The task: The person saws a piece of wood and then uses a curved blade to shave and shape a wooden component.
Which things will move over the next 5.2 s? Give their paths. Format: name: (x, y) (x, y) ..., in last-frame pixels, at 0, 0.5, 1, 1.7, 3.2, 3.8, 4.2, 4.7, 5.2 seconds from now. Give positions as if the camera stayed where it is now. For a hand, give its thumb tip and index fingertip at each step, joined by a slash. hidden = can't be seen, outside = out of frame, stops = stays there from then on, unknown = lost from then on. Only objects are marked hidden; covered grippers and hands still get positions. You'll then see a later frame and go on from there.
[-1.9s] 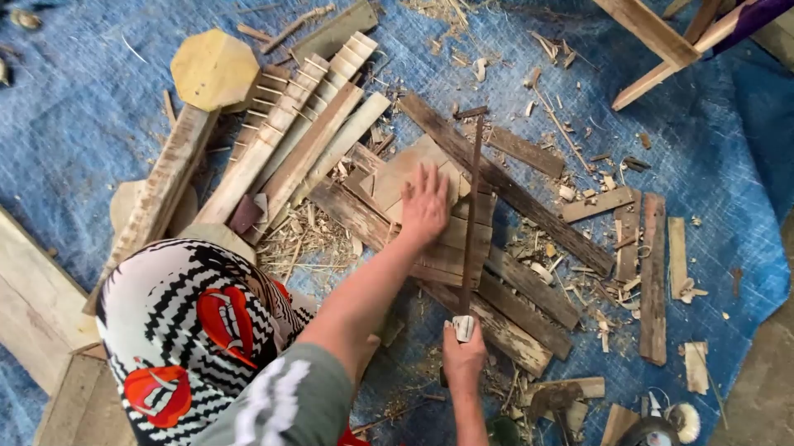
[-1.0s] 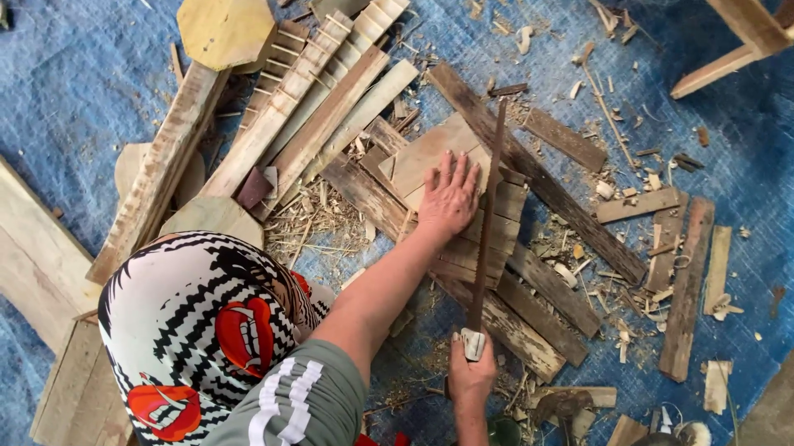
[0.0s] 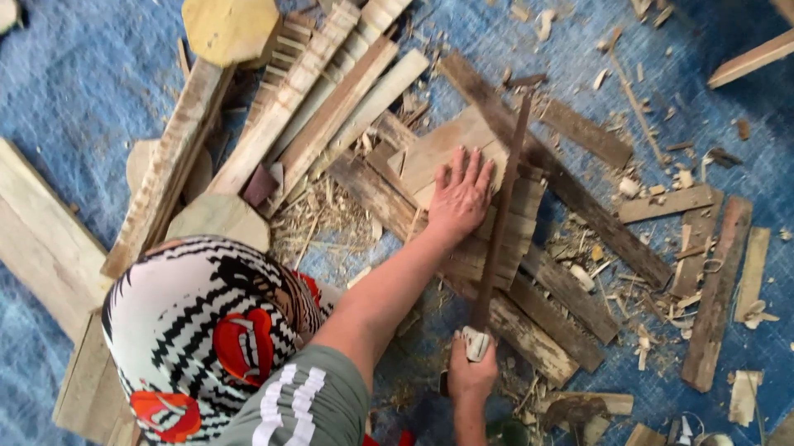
hand saw with black and white handle: (499, 232) (494, 231) (517, 196) (508, 215) (497, 237) (506, 177) (495, 236) (494, 259) (504, 197)
left hand: (487, 190)/(488, 163) (486, 192)/(486, 165) (493, 200)/(493, 175) (492, 191)/(492, 161) (487, 204)/(494, 182) (490, 194)/(487, 165) stops
right hand: (457, 332)/(490, 331) (454, 332)/(486, 331) (472, 285)/(503, 283) (471, 310)/(487, 312) (463, 341)/(480, 330) (476, 270)/(501, 265) (459, 337)/(486, 338) (456, 374)/(478, 358) (468, 301)/(493, 294)

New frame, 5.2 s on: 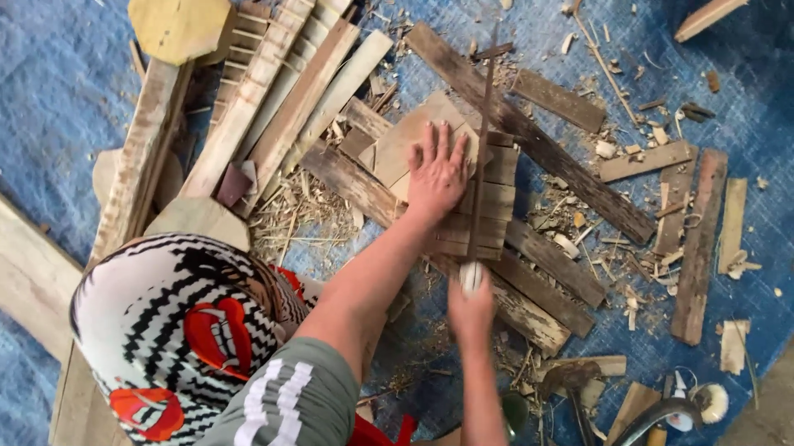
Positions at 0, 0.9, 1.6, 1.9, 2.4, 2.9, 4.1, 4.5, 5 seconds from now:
hand saw with black and white handle: (480, 167) (494, 145) (490, 154) (478, 230) (490, 145) (490, 178) (498, 175) (499, 164) (487, 222)
polygonal light wooden panel: (427, 149) (436, 148) (434, 150) (438, 149) (434, 146) (440, 152) (443, 157) (444, 152) (444, 148)
left hand: (465, 164)/(461, 136) (472, 167)/(473, 143) (470, 171)/(470, 143) (472, 167)/(471, 141) (469, 166)/(470, 140) (478, 171)/(472, 144) (479, 178)/(481, 152) (481, 171)/(480, 146) (481, 173)/(478, 142)
right hand: (452, 275)/(478, 266) (464, 249)/(485, 236) (461, 262)/(487, 247) (437, 332)/(468, 323) (462, 247)/(488, 234) (455, 273)/(482, 265) (458, 264)/(485, 258) (457, 257)/(485, 251) (451, 330)/(464, 327)

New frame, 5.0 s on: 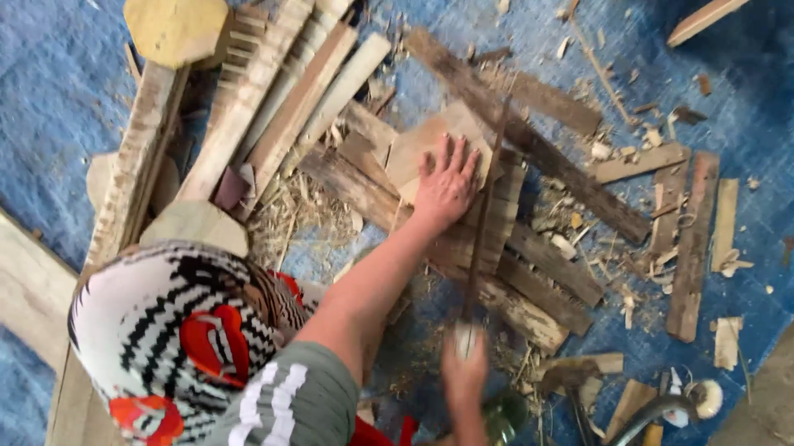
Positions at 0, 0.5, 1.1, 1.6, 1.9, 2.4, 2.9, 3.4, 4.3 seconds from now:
hand saw with black and white handle: (481, 229) (503, 181) (480, 222) (499, 163) (480, 206) (489, 143) (488, 148) (491, 203) (485, 230)
right hand: (448, 337)/(461, 334) (465, 266)/(472, 268) (453, 336)/(465, 324) (465, 250)/(471, 250) (446, 305)/(473, 299) (469, 247)/(492, 234) (461, 259)/(483, 252) (454, 303)/(476, 297) (449, 331)/(473, 323)

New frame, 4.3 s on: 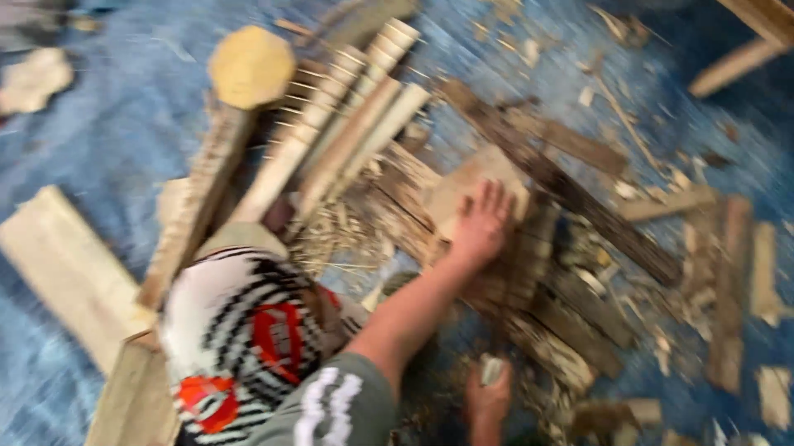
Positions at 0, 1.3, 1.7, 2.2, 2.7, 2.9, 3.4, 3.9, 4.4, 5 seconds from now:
hand saw with black and white handle: (510, 266) (517, 242) (539, 184) (506, 284) (534, 185) (529, 192) (511, 277) (533, 187) (513, 283) (537, 197)
right hand: (475, 368)/(499, 361) (484, 350)/(503, 338) (500, 272)/(500, 271) (472, 395)/(494, 381) (495, 273)/(504, 269) (498, 281)/(516, 275) (476, 382)/(498, 375) (497, 277)/(503, 275) (481, 390)/(505, 380) (495, 282)/(502, 280)

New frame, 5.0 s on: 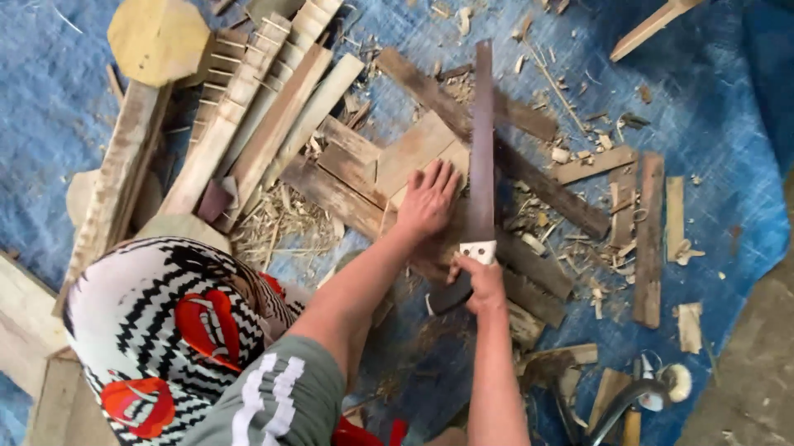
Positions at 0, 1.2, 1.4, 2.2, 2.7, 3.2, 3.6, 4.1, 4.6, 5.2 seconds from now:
hand saw with black and white handle: (481, 173) (520, 205) (577, 212) (594, 280) (578, 289) stops
polygonal light wooden panel: (424, 165) (451, 172) (446, 174) (482, 264) (486, 270) (507, 224) (534, 219) (534, 219) (454, 158) (425, 172)
left hand: (452, 199)/(453, 176) (446, 235)/(470, 208) (444, 239)/(455, 219) (469, 243)/(488, 199) (564, 320)/(635, 270) (556, 319)/(607, 257) (547, 312)/(588, 251) (523, 290)/(581, 252) (542, 317)/(590, 269) (532, 302)/(559, 262)
right hand: (452, 262)/(458, 259) (477, 280)/(489, 283) (523, 261)/(550, 262) (521, 314)/(552, 319) (467, 230)/(485, 236) (460, 244)/(469, 247) (444, 252)/(457, 254) (363, 290)/(367, 274) (389, 272)/(388, 271) (445, 257)/(444, 253)

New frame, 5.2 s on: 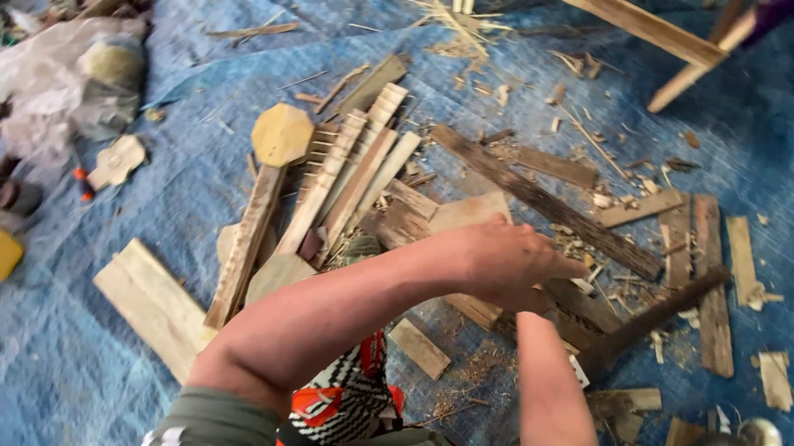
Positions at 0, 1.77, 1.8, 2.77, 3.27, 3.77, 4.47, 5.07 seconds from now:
polygonal light wooden panel: (471, 217) hidden hidden (455, 367) (455, 367) (455, 367) (455, 367) (460, 356)
small wooden plank stool: hidden (198, 363) (203, 362) (144, 227) (529, 168) (496, 238) (488, 239) (505, 234)
left hand: (548, 305)/(574, 278) (246, 360)/(267, 379) (241, 362)/(263, 375) (124, 254)/(140, 252) (510, 221)/(497, 223) (493, 265)/(491, 262) (499, 274)/(492, 272) (464, 337)/(458, 321)
right hand: (509, 294)/(508, 290) (496, 321)/(498, 309) (496, 320)/(497, 307) (496, 342)/(504, 321) (577, 378)/(587, 355) (560, 393)/(571, 372) (509, 357)/(517, 343) (468, 351)/(493, 340)

